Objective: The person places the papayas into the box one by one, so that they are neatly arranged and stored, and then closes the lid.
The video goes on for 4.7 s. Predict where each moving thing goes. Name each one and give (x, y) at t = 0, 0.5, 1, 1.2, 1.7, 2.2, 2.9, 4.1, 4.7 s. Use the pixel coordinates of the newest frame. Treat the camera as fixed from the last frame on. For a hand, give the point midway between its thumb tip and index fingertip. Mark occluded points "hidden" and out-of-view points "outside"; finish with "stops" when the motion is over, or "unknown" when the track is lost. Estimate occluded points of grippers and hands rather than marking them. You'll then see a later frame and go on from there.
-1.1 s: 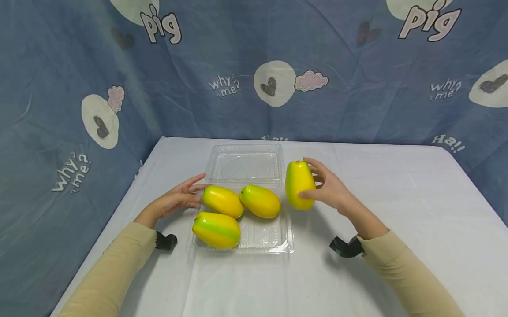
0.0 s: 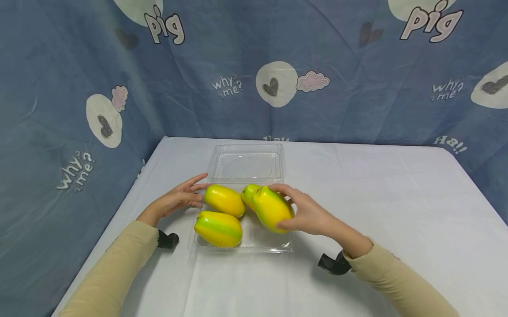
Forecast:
yellow-green papaya: (273, 210) (262, 217) (258, 225) (258, 227) stops
right hand: (265, 206) (253, 217) (250, 225) stops

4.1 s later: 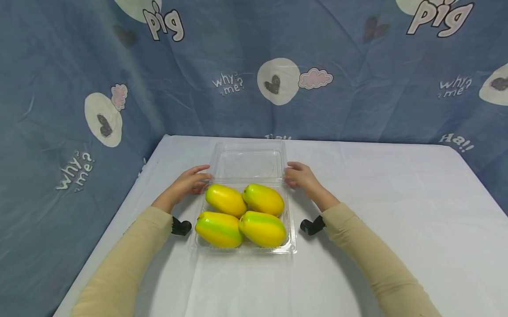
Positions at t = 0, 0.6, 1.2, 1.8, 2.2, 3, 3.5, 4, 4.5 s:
clear plastic box lid: (248, 161) (248, 153) (245, 147) (242, 146) (243, 152) (239, 183) (240, 199) (241, 211) (243, 214)
left hand: (203, 170) (199, 163) (194, 151) (185, 147) (177, 149) (169, 188) (173, 215) (179, 235) (186, 239)
right hand: (279, 166) (280, 160) (280, 149) (282, 143) (287, 145) (290, 187) (289, 220) (285, 236) (284, 239)

